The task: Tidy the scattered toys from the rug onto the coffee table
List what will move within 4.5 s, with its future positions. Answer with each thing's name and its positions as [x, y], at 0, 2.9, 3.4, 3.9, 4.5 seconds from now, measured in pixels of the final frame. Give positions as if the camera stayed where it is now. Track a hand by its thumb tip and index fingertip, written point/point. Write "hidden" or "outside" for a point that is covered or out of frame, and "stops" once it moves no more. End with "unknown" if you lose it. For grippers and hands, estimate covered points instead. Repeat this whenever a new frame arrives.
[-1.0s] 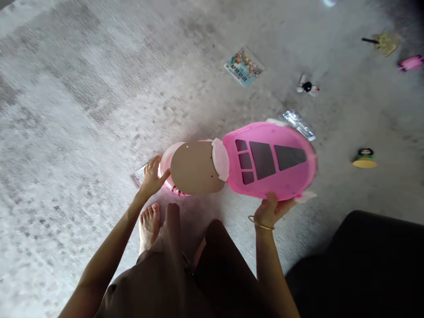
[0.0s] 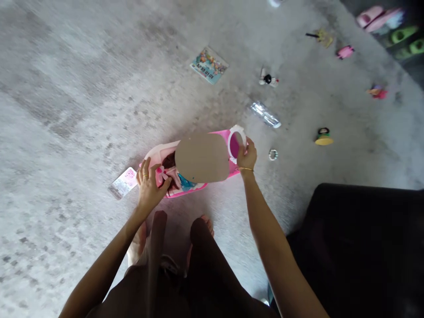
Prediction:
pale pink divided tray: [162, 157] [174, 164] [185, 163] [178, 166] [182, 166]
brown-haired doll in blue dress: [174, 177] hidden [159, 181] hidden hidden
right hand: [238, 145]/[239, 140] [162, 193]/[161, 190] [184, 195]/[187, 187] [170, 197]/[169, 192] [172, 168]/[173, 152]

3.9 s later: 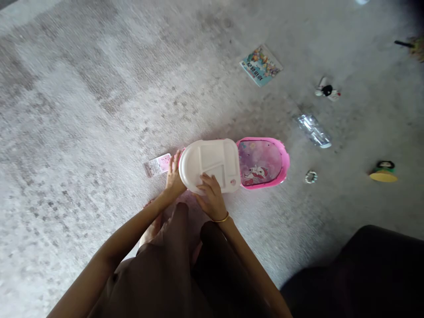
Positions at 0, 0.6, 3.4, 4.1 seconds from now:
left hand: [192, 173]/[192, 158] [205, 154]/[204, 139] [187, 163]/[187, 153] [191, 156]/[192, 144]
right hand: [196, 193]/[196, 188] [201, 166]/[207, 150] [240, 151]/[234, 161] [235, 157]/[234, 147]

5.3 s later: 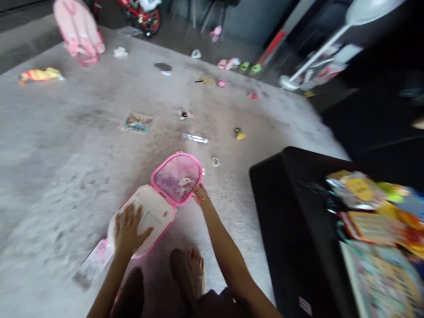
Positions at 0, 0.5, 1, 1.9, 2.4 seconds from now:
pink unicorn toy case: [159, 200] [164, 201] [137, 217] [136, 216] [134, 211]
right hand: [190, 181]/[193, 183] [184, 204]/[189, 185] [144, 255]/[140, 239] [123, 237]/[115, 220] [120, 226]/[116, 209]

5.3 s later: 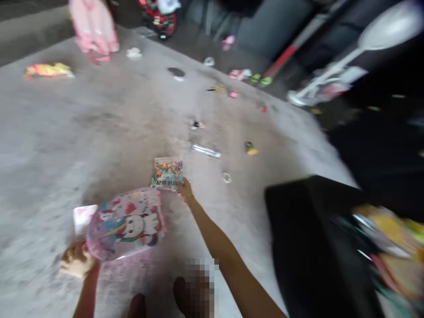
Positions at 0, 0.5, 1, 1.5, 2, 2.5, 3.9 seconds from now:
teal picture book: [167, 173] outside outside outside hidden outside outside
right hand: [183, 183]/[185, 184] outside outside outside outside outside unknown

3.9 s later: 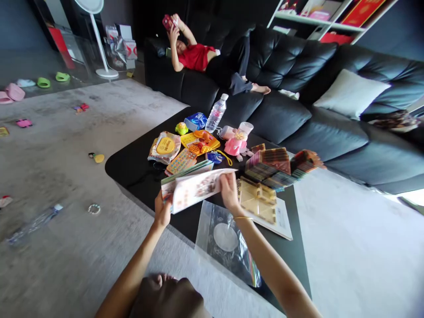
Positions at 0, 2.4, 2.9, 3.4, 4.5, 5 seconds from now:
stack of thin picture books: [187, 178] [214, 184] [240, 215] stops
spiral notebook with tan cover: [262, 205] [276, 210] [254, 205] [235, 191] stops
clear zip bag: [227, 242] [227, 242] [227, 242] [227, 242] hidden [153, 233]
orange toy phone with teal lanyard: [180, 163] [180, 163] [180, 163] [183, 167] [209, 172] [209, 172]
left hand: [174, 194]/[173, 185] [209, 195]/[204, 177] [232, 216]/[225, 185] [202, 190]/[195, 178] [192, 157]/[195, 145] [183, 167]/[191, 160]

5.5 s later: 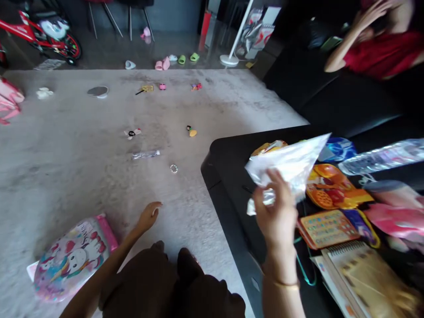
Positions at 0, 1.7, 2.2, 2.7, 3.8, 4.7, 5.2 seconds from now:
pink unicorn toy case: [73, 258] [73, 258] [73, 258] [70, 246] [85, 198] [98, 163] [112, 110]
clear zip bag: [286, 168] hidden [204, 213] [166, 177] [141, 139] [139, 142] [146, 158]
bead bracelet: [174, 169] [308, 189] hidden hidden hidden hidden hidden
long clear plastic packet: [146, 155] [146, 155] [146, 155] [146, 155] [134, 136] [132, 144] [143, 158]
left hand: [156, 208]/[163, 205] [327, 177]/[321, 182] [235, 200]/[241, 197] [73, 247]/[37, 258] [70, 207]/[68, 210] [70, 165]/[65, 170] [94, 119]/[98, 121]
right hand: [258, 195]/[256, 190] [193, 236]/[187, 233] [207, 205]/[200, 202] [158, 175]/[161, 176] [141, 141]/[140, 133] [142, 143]/[137, 137] [151, 158]/[150, 151]

